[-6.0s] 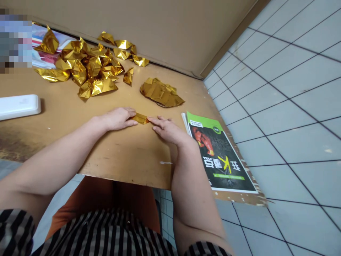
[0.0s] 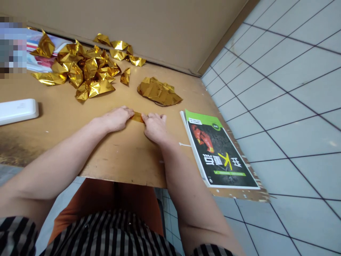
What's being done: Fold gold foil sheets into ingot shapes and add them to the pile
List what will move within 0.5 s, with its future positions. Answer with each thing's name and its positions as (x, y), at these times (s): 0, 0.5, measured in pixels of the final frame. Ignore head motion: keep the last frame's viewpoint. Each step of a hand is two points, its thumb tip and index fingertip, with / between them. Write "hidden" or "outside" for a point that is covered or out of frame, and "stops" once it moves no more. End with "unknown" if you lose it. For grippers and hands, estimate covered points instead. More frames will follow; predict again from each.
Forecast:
right hand: (148, 123)/(140, 117) (151, 124)/(143, 124)

